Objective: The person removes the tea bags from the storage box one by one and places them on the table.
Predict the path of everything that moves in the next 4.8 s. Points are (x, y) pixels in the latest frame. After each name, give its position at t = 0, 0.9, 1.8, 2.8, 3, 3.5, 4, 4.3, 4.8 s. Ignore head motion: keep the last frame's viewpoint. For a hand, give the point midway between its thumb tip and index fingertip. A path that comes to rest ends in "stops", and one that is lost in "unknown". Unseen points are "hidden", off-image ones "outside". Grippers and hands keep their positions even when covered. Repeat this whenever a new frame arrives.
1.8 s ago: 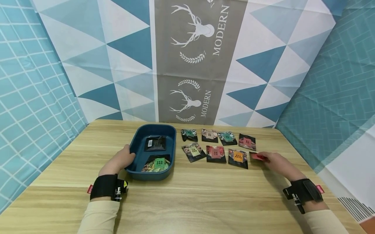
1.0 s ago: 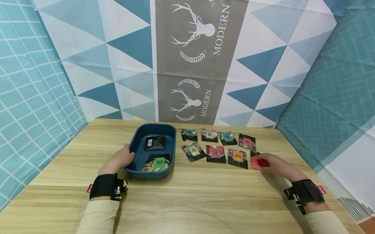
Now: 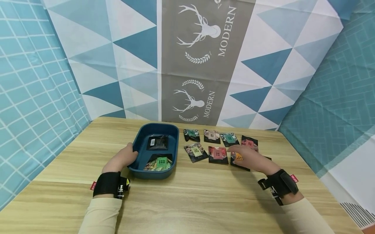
green-label tea bag: (159, 162) (159, 162) (155, 163) (154, 162) (155, 159) (156, 151) (161, 148) (170, 147) (190, 155)
right hand: (227, 159) (165, 157) (151, 167) (150, 163) (150, 160) (153, 153) (160, 150) (170, 149) (190, 155)

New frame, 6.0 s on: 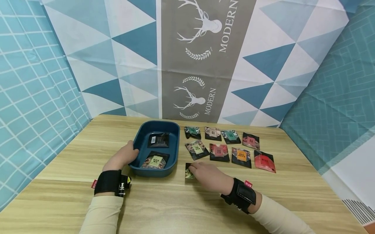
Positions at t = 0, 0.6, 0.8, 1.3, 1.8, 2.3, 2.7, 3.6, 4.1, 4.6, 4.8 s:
right hand: (189, 175) (189, 180) (188, 178) (171, 162) (153, 163) (147, 167) (147, 167) (148, 165) (147, 158) (151, 156) (152, 158)

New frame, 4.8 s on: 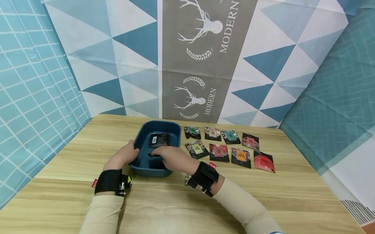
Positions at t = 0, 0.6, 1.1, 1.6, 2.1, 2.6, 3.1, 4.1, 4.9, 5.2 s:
pale yellow-label tea bag: (156, 155) (168, 156) (197, 158) (217, 169) (222, 173) (223, 177) stops
right hand: (152, 157) (167, 160) (198, 166) (216, 175) (219, 179) (217, 183) (211, 171) (160, 150) (155, 144) (154, 145)

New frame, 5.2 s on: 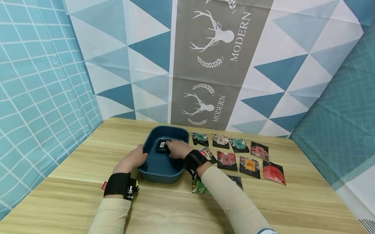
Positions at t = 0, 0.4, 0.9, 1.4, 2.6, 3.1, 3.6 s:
black tea bag with gray label and barcode: (165, 146) (165, 149) (163, 147) (163, 146) (190, 147) (213, 158) (250, 175)
right hand: (162, 150) (162, 148) (163, 148) (163, 147) (189, 146) (213, 158) (246, 172)

